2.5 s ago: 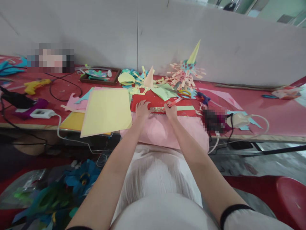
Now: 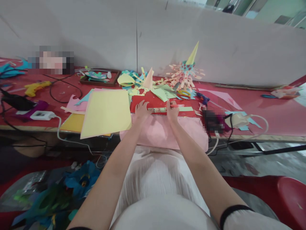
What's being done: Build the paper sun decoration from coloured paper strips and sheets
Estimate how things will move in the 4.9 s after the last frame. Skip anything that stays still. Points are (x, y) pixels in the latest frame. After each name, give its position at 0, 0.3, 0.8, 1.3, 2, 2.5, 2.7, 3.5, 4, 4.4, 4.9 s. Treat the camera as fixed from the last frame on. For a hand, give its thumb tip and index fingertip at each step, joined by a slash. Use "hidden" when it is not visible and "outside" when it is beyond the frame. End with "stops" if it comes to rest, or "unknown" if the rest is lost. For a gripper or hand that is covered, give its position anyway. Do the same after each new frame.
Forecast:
pink craft knife: (178, 106) (178, 106) (173, 105) (172, 106) (171, 110) (175, 108) (176, 105) (173, 104) stops
left hand: (152, 109)/(149, 103) (150, 110)/(149, 103) (151, 110)/(149, 102) (150, 109)/(149, 102) (149, 110)/(151, 108) stops
right hand: (169, 100)/(168, 106) (168, 100)/(168, 105) (165, 101)/(164, 104) (165, 101)/(164, 105) (164, 102)/(162, 107) (164, 101)/(163, 106) (164, 101)/(165, 106) (162, 103)/(165, 108) stops

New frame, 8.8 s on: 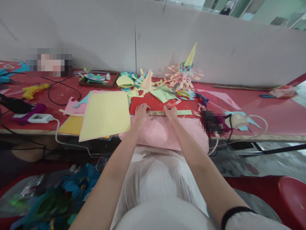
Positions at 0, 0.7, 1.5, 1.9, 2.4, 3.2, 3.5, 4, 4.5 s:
pink craft knife: (174, 104) (175, 105) (176, 105) (176, 104) (176, 103) (182, 106) (178, 107) (174, 104) (172, 105)

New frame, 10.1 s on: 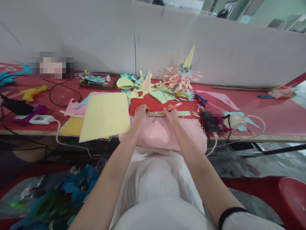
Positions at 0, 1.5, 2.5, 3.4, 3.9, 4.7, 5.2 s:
left hand: (147, 112)/(150, 111) (148, 111)/(150, 110) (152, 114)/(153, 111) stops

